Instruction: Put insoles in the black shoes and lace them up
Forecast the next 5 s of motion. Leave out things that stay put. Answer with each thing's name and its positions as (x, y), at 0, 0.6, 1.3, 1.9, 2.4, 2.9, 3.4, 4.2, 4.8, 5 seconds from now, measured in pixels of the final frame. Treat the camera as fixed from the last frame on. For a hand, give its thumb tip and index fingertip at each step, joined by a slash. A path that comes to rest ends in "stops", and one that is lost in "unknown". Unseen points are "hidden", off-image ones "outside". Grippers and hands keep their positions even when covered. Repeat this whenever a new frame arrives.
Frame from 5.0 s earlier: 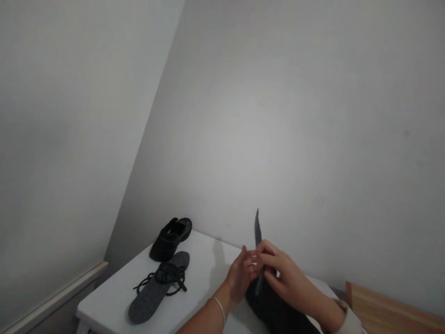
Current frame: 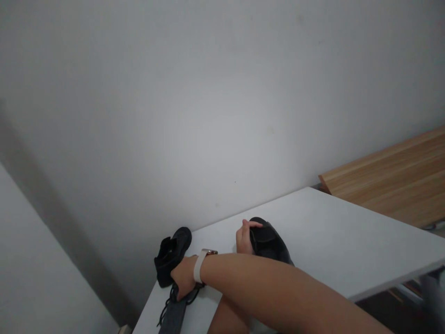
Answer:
black shoelace: (179, 297) (222, 217) (234, 219) (236, 228) (223, 208) (245, 231) (269, 220) (256, 223) stops
right hand: (180, 304)/(182, 290) (222, 205)/(220, 207) (239, 217)/(241, 218) (236, 212)/(236, 213) (268, 173)/(268, 174) (317, 166)/(320, 172) (278, 182)/(279, 185) (266, 219)/(270, 224) (270, 220)/(275, 226) (271, 222)/(275, 229)

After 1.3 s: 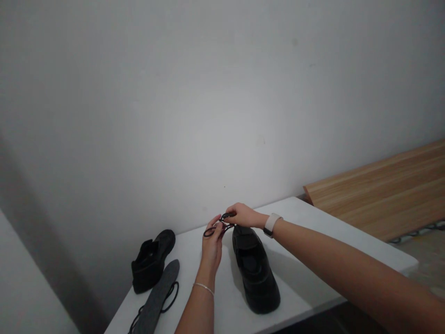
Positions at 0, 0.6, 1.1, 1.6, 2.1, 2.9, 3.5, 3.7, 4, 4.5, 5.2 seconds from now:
black shoelace: (220, 224) (220, 233) (209, 213) (229, 237) (253, 229) (242, 233) (247, 237) stops
left hand: (221, 223)/(219, 217) (214, 222)/(219, 217) (186, 219)/(183, 215) (149, 228)/(143, 226) (218, 238)/(216, 235) (228, 234)/(229, 241) (232, 241)/(235, 245) (231, 242)/(235, 243) (232, 240)/(235, 241) (233, 238)/(236, 240) (231, 240)/(236, 234)
right hand: (224, 223)/(227, 223) (222, 217)/(222, 218) (257, 180)/(256, 181) (301, 178)/(304, 183) (264, 191)/(265, 194) (251, 226)/(255, 230) (255, 227)/(259, 233) (255, 229)/(259, 236) (256, 231)/(258, 238) (255, 230)/(258, 238) (254, 231)/(255, 236)

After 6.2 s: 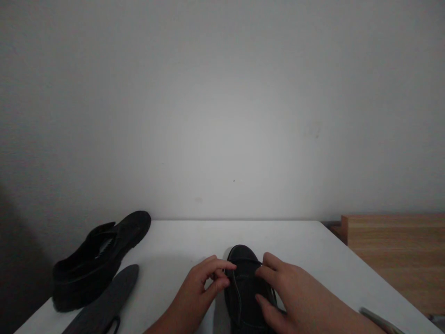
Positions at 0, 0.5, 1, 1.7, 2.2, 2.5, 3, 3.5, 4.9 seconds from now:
black shoelace: (247, 262) (238, 268) (236, 273) (260, 282) (270, 248) hidden hidden hidden outside
black shoe: (248, 294) (249, 305) (260, 311) (260, 316) outside outside outside outside hidden
left hand: (230, 278)/(235, 271) (230, 288)/(237, 277) (230, 287)/(236, 277) (226, 303)/(230, 275) (226, 271)/(236, 278) (250, 327)/(232, 268) (232, 300)/(231, 265) (234, 295)/(221, 265) (85, 202)/(126, 208)
right hand: (261, 298)/(255, 292) (259, 275)/(247, 277) (244, 282)/(237, 285) (243, 252)/(239, 258) (311, 174)/(310, 180) unknown

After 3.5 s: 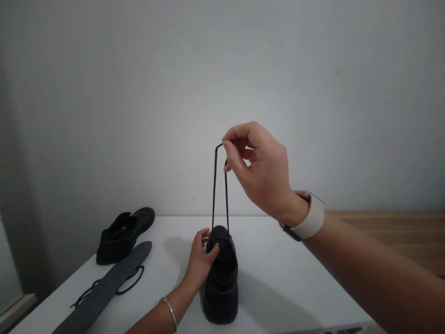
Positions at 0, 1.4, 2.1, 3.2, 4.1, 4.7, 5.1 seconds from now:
black shoelace: (216, 187) (221, 233) (224, 241) (223, 239) (223, 236) (221, 238) (219, 239)
left hand: (217, 243)/(210, 231) (159, 179)/(168, 186) (200, 238)/(200, 237) (211, 242)/(209, 242) (206, 248)/(206, 249) (207, 247)/(206, 248) (213, 241)/(208, 251)
right hand: (229, 143)/(224, 146) (296, 190)/(308, 200) (262, 229)/(261, 229) (233, 238)/(235, 239) (232, 242)/(233, 243) stops

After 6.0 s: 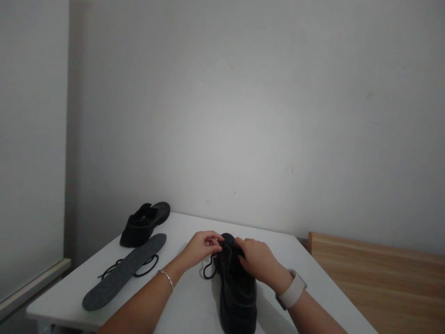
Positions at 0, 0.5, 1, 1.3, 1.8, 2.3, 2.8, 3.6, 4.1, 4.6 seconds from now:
black shoelace: (220, 251) (218, 254) (235, 236) (242, 225) (243, 220) (246, 235) (246, 221) (246, 226) (244, 234) (237, 244)
left hand: (223, 250)/(224, 244) (225, 252)/(225, 242) (225, 249)/(225, 243) (226, 242)/(224, 243) (230, 242)/(229, 244) (240, 194)/(241, 203) (250, 197)/(251, 204) (260, 204)/(254, 212) (244, 202)/(244, 209) (197, 198)/(199, 204)
right hand: (242, 255)/(236, 246) (233, 245)/(226, 246) (239, 224)/(239, 227) (257, 197)/(257, 200) (255, 186)/(252, 188) (266, 175)/(267, 170) (253, 171)/(255, 172) (252, 203)/(249, 203) (276, 206)/(271, 207) (291, 225)/(288, 227)

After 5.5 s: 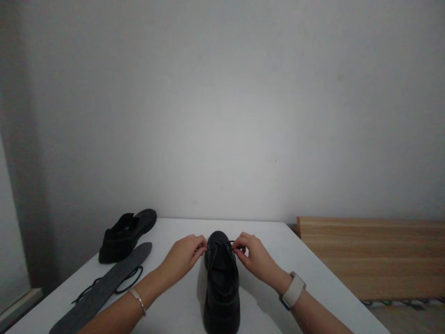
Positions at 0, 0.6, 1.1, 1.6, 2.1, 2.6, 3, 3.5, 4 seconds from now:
black shoelace: (221, 244) (221, 244) (221, 246) (223, 241) (224, 224) (224, 228) (222, 239) stops
left hand: (204, 248)/(206, 251) (211, 248)/(211, 251) (219, 255)/(221, 250) (217, 237)/(221, 240) (229, 203)/(227, 205) (232, 210)/(229, 209) (219, 215)/(217, 218) (220, 225)/(216, 231) (204, 211)/(203, 215)
right hand: (236, 250)/(232, 252) (235, 249)/(227, 252) (230, 256)/(223, 252) (227, 240)/(223, 243) (227, 200)/(226, 201) (228, 213)/(225, 219) (236, 214)/(237, 218) (233, 223)/(235, 229) (247, 213)/(246, 218)

